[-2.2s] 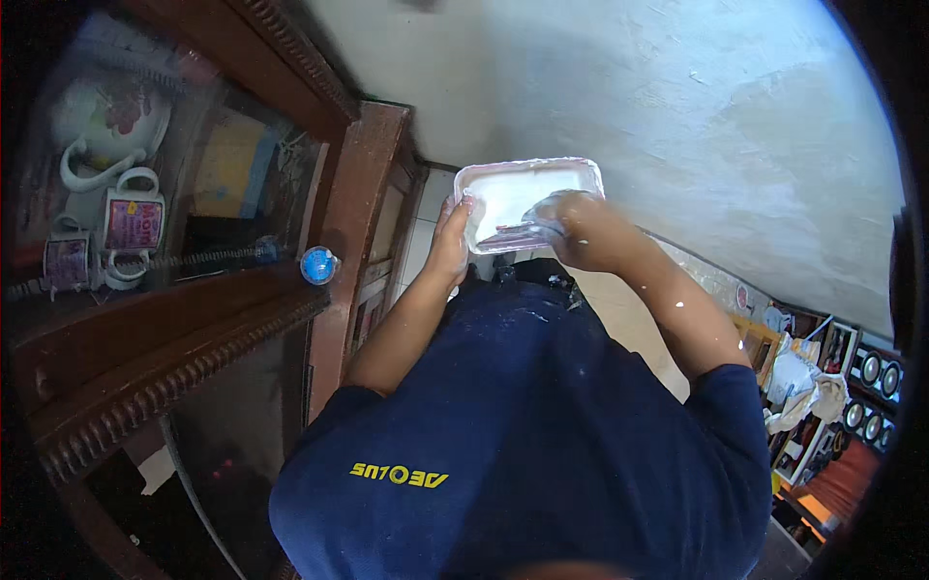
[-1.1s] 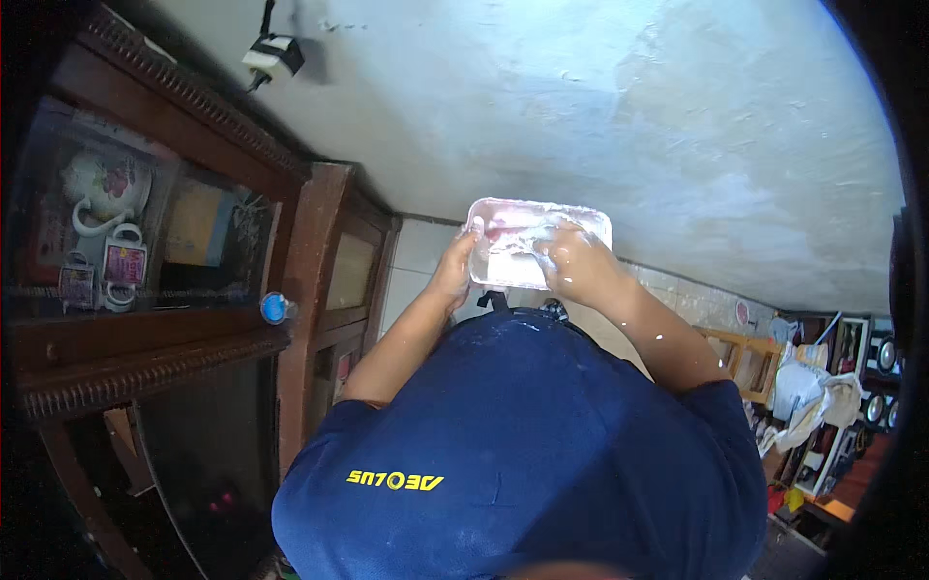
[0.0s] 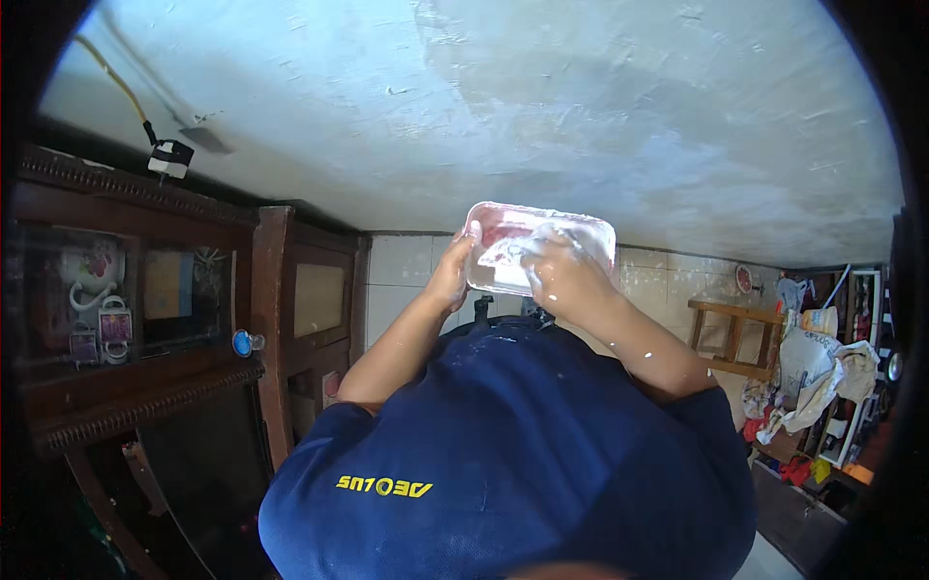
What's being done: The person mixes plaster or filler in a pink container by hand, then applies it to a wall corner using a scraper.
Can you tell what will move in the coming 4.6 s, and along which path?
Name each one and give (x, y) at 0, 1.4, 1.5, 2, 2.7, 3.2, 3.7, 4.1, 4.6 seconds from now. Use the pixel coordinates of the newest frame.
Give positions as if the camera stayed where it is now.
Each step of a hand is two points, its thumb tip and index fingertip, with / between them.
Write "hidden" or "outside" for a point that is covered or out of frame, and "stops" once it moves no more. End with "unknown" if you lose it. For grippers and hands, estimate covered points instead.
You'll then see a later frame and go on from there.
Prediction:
pink plastic container of plaster: (534, 246) (404, 253) (396, 259) (339, 273) (317, 280) (306, 274) (317, 275) (322, 275) (383, 255)
plaster-covered scraper: (523, 251) (391, 267) (379, 249) (318, 285) (288, 277) (291, 289) (288, 288) (300, 308) (353, 282)
left hand: (474, 233)/(489, 224) (342, 260)/(367, 247) (333, 265)/(360, 249) (290, 279)/(313, 267) (270, 287)/(291, 271) (267, 285)/(286, 269) (269, 287)/(293, 269) (272, 284)/(298, 264) (325, 265)/(349, 249)
right hand: (536, 276)/(525, 267) (410, 271)/(404, 265) (398, 266)/(395, 262) (334, 291)/(330, 284) (303, 291)/(296, 279) (303, 283)/(293, 273) (299, 290)/(289, 283) (315, 312)/(304, 300) (369, 283)/(363, 273)

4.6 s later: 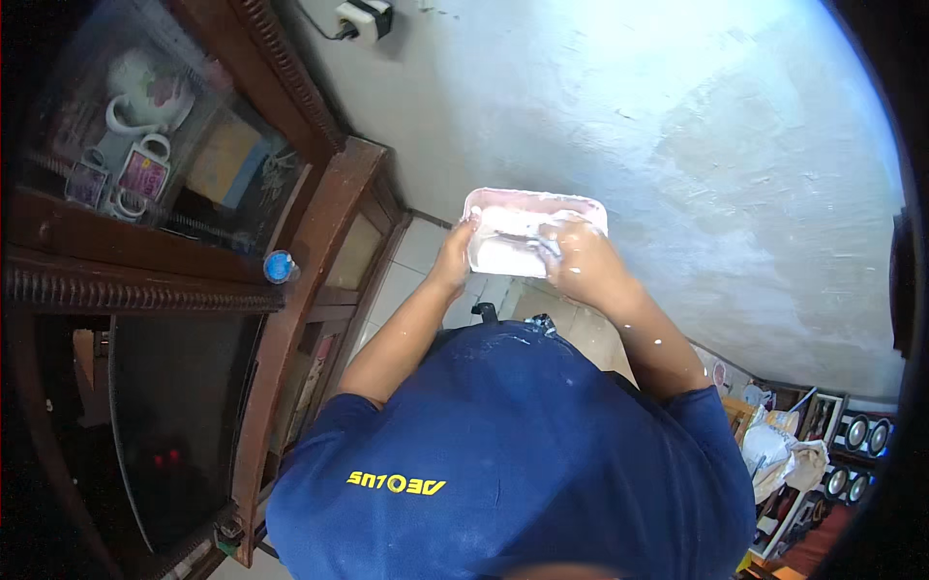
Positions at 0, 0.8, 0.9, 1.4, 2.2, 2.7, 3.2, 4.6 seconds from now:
pink plastic container of plaster: (533, 232) (659, 269) (665, 275) (658, 277) (567, 240) (491, 231) (490, 233) (647, 263)
plaster-covered scraper: (527, 242) (682, 297) (682, 284) (684, 310) (603, 228) (499, 241) (473, 249) (666, 272)
left hand: (472, 217)/(492, 213) (617, 252)/(623, 245) (628, 257)/(631, 250) (618, 262)/(623, 257) (510, 234)/(519, 223) (424, 217)/(441, 210) (431, 213)/(450, 210) (610, 242)/(610, 237)
right hand: (547, 249)/(543, 238) (694, 300)/(687, 285) (692, 302)/(686, 286) (691, 317)/(685, 303) (617, 241)/(606, 225) (524, 254)/(517, 240) (496, 266)/(488, 246) (681, 289)/(674, 273)

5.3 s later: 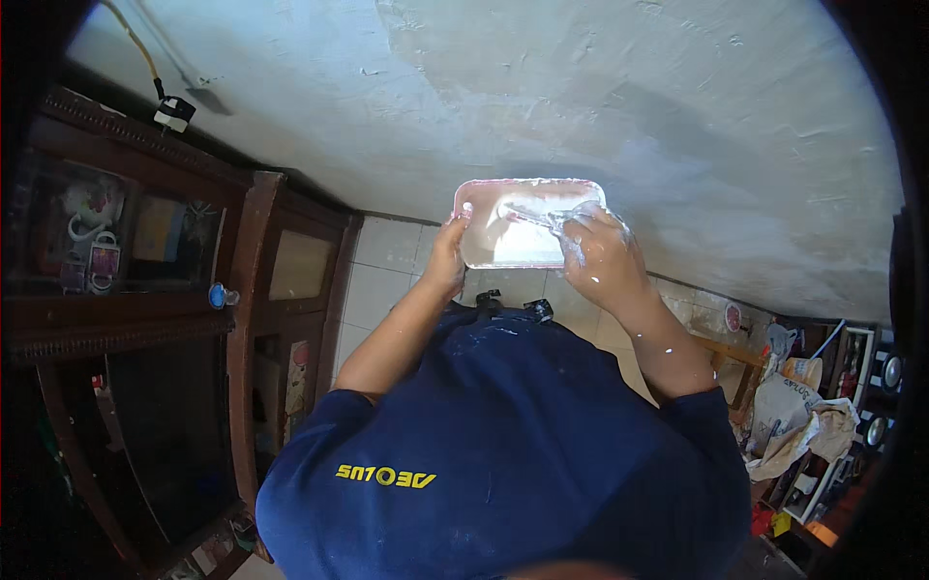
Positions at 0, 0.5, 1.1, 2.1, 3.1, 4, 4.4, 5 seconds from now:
pink plastic container of plaster: (528, 225) (532, 235) (526, 243) (495, 244) (325, 232) (319, 238) (363, 220) (463, 213)
plaster-covered scraper: (546, 220) (525, 248) (522, 254) (486, 233) (295, 237) (308, 236) (349, 233) (478, 206)
left hand: (465, 215)/(482, 206) (470, 221)/(485, 210) (459, 223)/(479, 212) (434, 227)/(450, 214) (273, 228)/(301, 218) (274, 236)/(294, 225) (310, 218)/(331, 209) (401, 213)/(420, 201)
right hand: (575, 248)/(565, 232) (554, 267)/(543, 256) (545, 271)/(536, 264) (506, 261)/(498, 252) (312, 255)/(309, 246) (317, 247)/(322, 239) (365, 238)/(363, 226) (493, 213)/(490, 194)

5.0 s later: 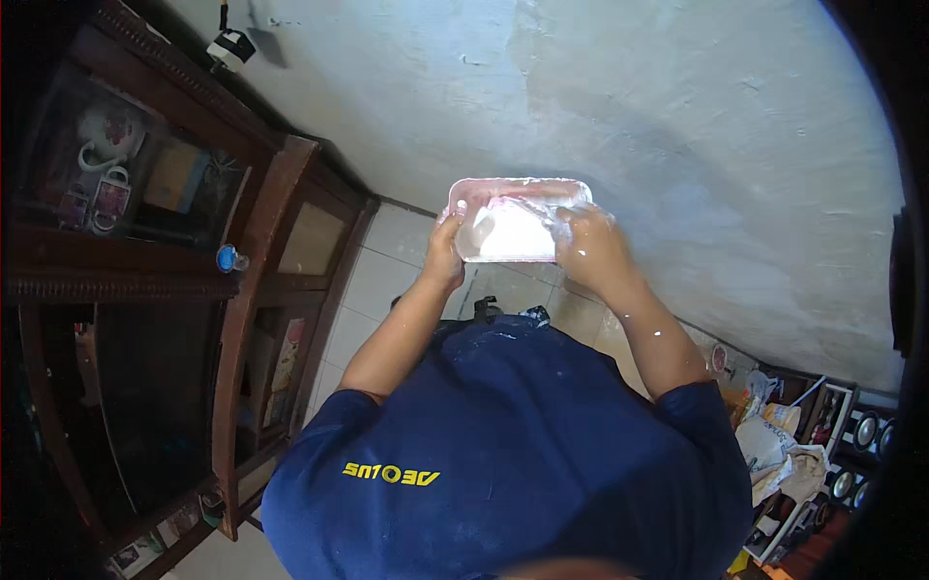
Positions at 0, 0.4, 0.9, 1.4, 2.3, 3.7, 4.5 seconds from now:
pink plastic container of plaster: (520, 220) (519, 240) (453, 234) (381, 216) (356, 207) (511, 218) (376, 223)
plaster-covered scraper: (546, 217) (547, 244) (450, 263) (346, 236) (311, 217) (459, 261) (366, 244)
left hand: (460, 209)/(477, 200) (462, 235)/(474, 224) (395, 234)/(408, 223) (330, 216)/(348, 204) (305, 209)/(326, 197) (430, 218)/(467, 204) (310, 225)/(342, 206)
right hand: (560, 227)/(559, 209) (559, 253)/(563, 234) (470, 263)/(466, 250) (358, 241)/(358, 227) (322, 226)/(324, 210) (485, 270)/(478, 257) (386, 247)/(372, 231)

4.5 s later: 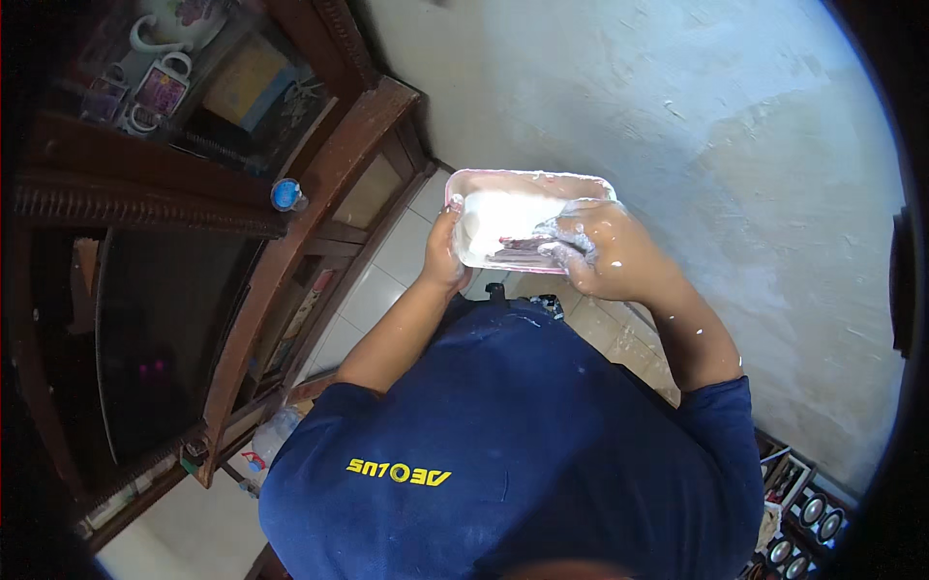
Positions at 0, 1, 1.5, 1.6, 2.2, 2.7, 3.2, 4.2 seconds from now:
pink plastic container of plaster: (530, 220) (451, 213) (459, 205) (468, 213) (573, 218) (647, 256) (660, 261) (631, 247)
plaster-covered scraper: (540, 248) (432, 225) (453, 199) (454, 210) (602, 203) (659, 256) (680, 270) (639, 269)
left hand: (455, 198)/(487, 186) (386, 189)/(413, 179) (400, 193)/(423, 181) (407, 195)/(429, 187) (512, 183)/(531, 181) (605, 212)/(617, 213) (620, 229)/(629, 226) (590, 206)/(603, 210)
right hand: (565, 260)/(548, 236) (462, 249)/(450, 217) (470, 210)/(475, 203) (475, 218)/(476, 210) (614, 235)/(618, 210) (674, 277)/(671, 256) (690, 289)/(693, 272) (653, 291)/(651, 270)

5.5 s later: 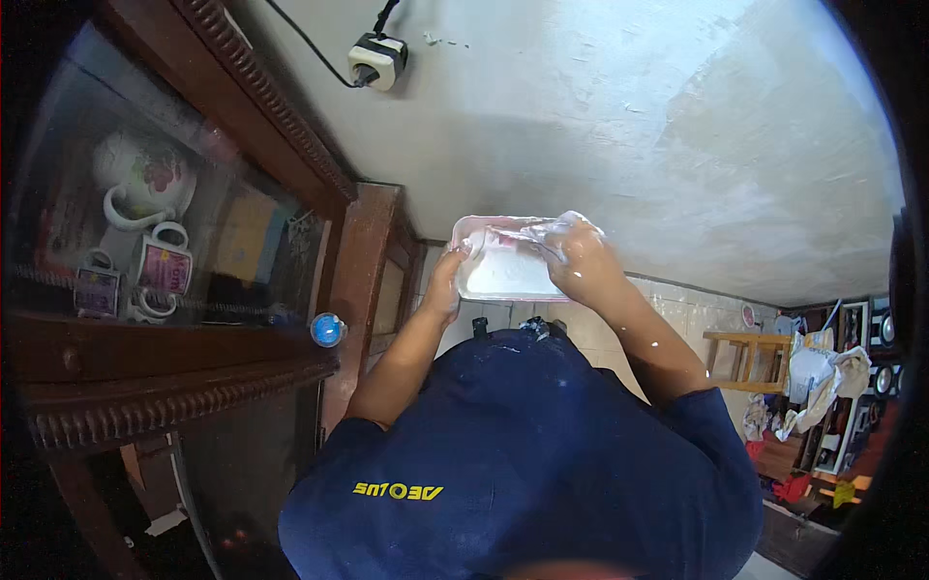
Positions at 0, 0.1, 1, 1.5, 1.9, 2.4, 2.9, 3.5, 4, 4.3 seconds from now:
pink plastic container of plaster: (520, 260) (529, 256) (663, 255) (686, 245) (672, 244) (644, 246) (559, 253) (499, 259) (504, 255) (510, 267)
plaster-covered scraper: (528, 239) (517, 248) (683, 253) (714, 237) (719, 240) (684, 236) (602, 244) (521, 242) (512, 238) (523, 254)
left hand: (464, 246)/(478, 234) (474, 241)/(488, 231) (627, 230)/(633, 227) (659, 232)/(662, 224) (642, 236)/(640, 226) (607, 245)/(603, 228) (507, 260)/(511, 234) (453, 269)/(457, 248) (464, 276)/(466, 257) (468, 280)/(472, 263)
right hand: (546, 251)/(544, 242) (541, 266)/(537, 259) (694, 267)/(688, 261) (723, 251)/(723, 247) (731, 243)/(727, 232) (697, 240)/(690, 223) (621, 245)/(611, 235) (543, 248)/(552, 243) (532, 240)/(536, 231) (542, 267)/(543, 251)

